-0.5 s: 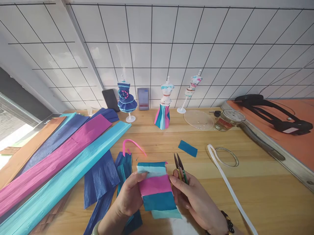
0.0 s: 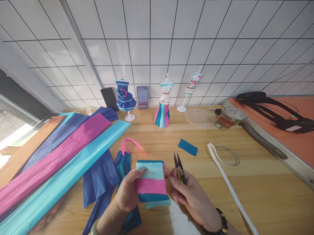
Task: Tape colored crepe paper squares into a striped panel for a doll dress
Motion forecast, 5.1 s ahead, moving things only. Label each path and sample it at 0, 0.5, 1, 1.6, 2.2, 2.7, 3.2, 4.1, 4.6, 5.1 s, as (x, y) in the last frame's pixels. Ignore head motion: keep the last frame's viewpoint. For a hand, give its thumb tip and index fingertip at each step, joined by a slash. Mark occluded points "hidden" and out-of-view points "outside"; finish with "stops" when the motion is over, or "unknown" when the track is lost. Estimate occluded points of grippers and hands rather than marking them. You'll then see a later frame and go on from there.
striped crepe paper panel: (152, 184) (156, 181) (152, 176) (146, 170) (148, 172) (147, 171) (146, 170) (151, 178) (149, 174) (143, 167)
black and yellow thread snips: (180, 170) (184, 171) (181, 170) (184, 163) (207, 133) (207, 137) (213, 131) (174, 173) (172, 174) (170, 173)
left hand: (147, 169)/(150, 171) (159, 178)/(161, 172) (156, 173)/(155, 167) (150, 167)/(149, 162) (149, 168)/(148, 163) (149, 168)/(149, 162) (149, 168)/(148, 162) (150, 169)/(149, 162) (145, 164)/(147, 158) (146, 165)/(140, 156)
right hand: (169, 175)/(177, 184) (172, 173)/(179, 180) (175, 169)/(175, 176) (177, 165)/(174, 166) (200, 133)/(199, 131) (202, 139)/(201, 136) (206, 134)/(208, 139) (163, 182)/(164, 179) (173, 166)/(168, 179) (170, 167)/(174, 182)

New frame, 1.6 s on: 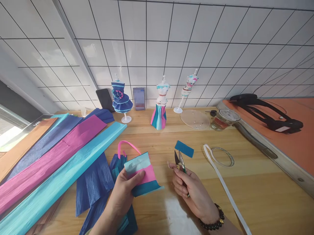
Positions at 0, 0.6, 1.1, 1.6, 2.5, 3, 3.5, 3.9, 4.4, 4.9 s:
striped crepe paper panel: (143, 175) (144, 177) (143, 176) (143, 175) (148, 182) (145, 178) (140, 171) stops
black and yellow thread snips: (181, 166) (203, 135) (203, 138) (209, 133) (171, 176) (169, 177) (167, 177) (166, 174) stops
left hand: (147, 171)/(145, 166) (146, 172)/(145, 167) (145, 172)/(145, 165) (145, 172)/(144, 166) (146, 174)/(146, 166) (142, 169)/(143, 162) (143, 169)/(137, 160) stops
right hand: (174, 169)/(171, 169) (196, 135)/(195, 133) (198, 141)/(198, 138) (202, 136)/(204, 141) (160, 186)/(161, 183) (170, 170)/(165, 183) (167, 171)/(171, 186) (168, 171)/(171, 186) stops

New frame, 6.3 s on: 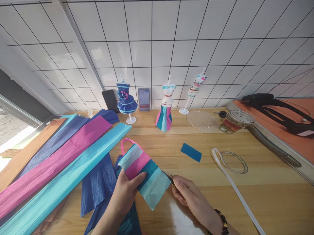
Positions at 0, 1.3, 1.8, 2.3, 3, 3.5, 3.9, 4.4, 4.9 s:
striped crepe paper panel: (145, 174) (150, 177) (151, 178) (152, 179) stops
black and yellow thread snips: (172, 180) (173, 187) (174, 189) stops
left hand: (148, 171)/(142, 162) (154, 177)/(150, 169) (154, 178)/(151, 169) (156, 180)/(153, 170) (158, 180)/(154, 169) (159, 180)/(155, 171) stops
right hand: (174, 177)/(180, 196) (174, 178)/(174, 199) (173, 178)/(175, 200) (173, 178)/(171, 197) (173, 178)/(174, 198) (172, 178)/(173, 196) (173, 178)/(174, 196) (174, 177)/(170, 194) (172, 176)/(173, 193)

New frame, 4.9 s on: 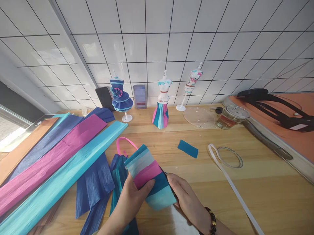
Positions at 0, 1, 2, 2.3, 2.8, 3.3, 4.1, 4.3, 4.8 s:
striped crepe paper panel: (150, 177) (151, 179) (153, 181) (153, 181) (153, 181) (153, 181) (151, 182) (148, 180) (141, 183)
black and yellow thread snips: (171, 187) (170, 187) (170, 186) (170, 185) (171, 186) (172, 187) (173, 181) (171, 186) (168, 190)
left hand: (154, 177)/(150, 170) (153, 176)/(152, 170) (155, 177)/(154, 170) (155, 178)/(153, 171) (155, 178)/(154, 170) (156, 179)/(154, 171) (155, 180)/(153, 171) (148, 173)/(148, 163) (139, 165)/(140, 161)
right hand: (168, 174)/(169, 191) (169, 175)/(162, 190) (169, 174)/(161, 188) (168, 175)/(163, 190) (169, 174)/(161, 186) (170, 174)/(159, 183) (162, 185)/(165, 190) (160, 191)/(168, 198) (160, 193)/(160, 198)

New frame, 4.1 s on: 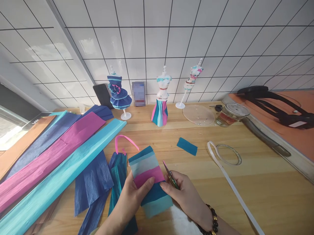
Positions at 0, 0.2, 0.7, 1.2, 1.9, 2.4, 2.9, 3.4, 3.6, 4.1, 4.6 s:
striped crepe paper panel: (150, 180) (147, 178) (140, 181) (141, 178) (150, 189) (149, 187) (147, 184) stops
black and yellow thread snips: (172, 178) (170, 184) (167, 187) (167, 179) (175, 177) (169, 173) (165, 172) (165, 183) (165, 184) (165, 189) (165, 188)
left hand: (154, 177)/(152, 168) (147, 171)/(147, 161) (137, 163)/(139, 159) (129, 159)/(134, 154) (141, 165)/(149, 163) (149, 173)/(150, 171) (147, 170)/(148, 169) stops
right hand: (161, 182)/(164, 187) (159, 188)/(167, 195) (159, 191)/(159, 195) (159, 183)/(154, 171) (163, 179)/(175, 186) (165, 177)/(164, 185) (168, 172)/(161, 176) (165, 178)/(164, 192) (164, 179)/(164, 193) (164, 178)/(166, 196) (164, 178)/(166, 197)

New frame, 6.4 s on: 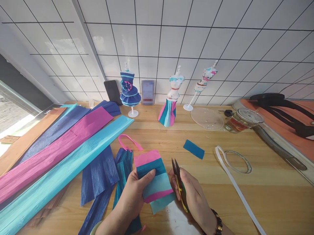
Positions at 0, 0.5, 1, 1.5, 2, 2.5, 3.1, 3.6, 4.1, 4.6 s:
striped crepe paper panel: (155, 180) (164, 186) (167, 192) (171, 189) (184, 187) (166, 175) (162, 151) (164, 156) (165, 161) (161, 151)
black and yellow thread snips: (180, 183) (188, 176) (189, 174) (203, 170) (227, 169) (219, 170) (201, 177) (192, 183) (191, 193) (189, 178)
left hand: (157, 170)/(157, 170) (170, 188)/(173, 179) (175, 200)/(176, 182) (171, 209)/(173, 176) (172, 214)/(178, 177) (145, 181)/(140, 146) (144, 130)/(138, 120) (142, 124)/(140, 125) (168, 159)/(174, 159) (165, 151)/(165, 146)
right hand: (182, 170)/(174, 182) (174, 171)/(179, 171) (175, 171)/(179, 170) (189, 165)/(193, 161) (215, 158)/(216, 156) (207, 160)/(207, 157) (191, 169)/(188, 171) (180, 177)/(174, 172) (180, 189)/(169, 175) (181, 175)/(171, 176)

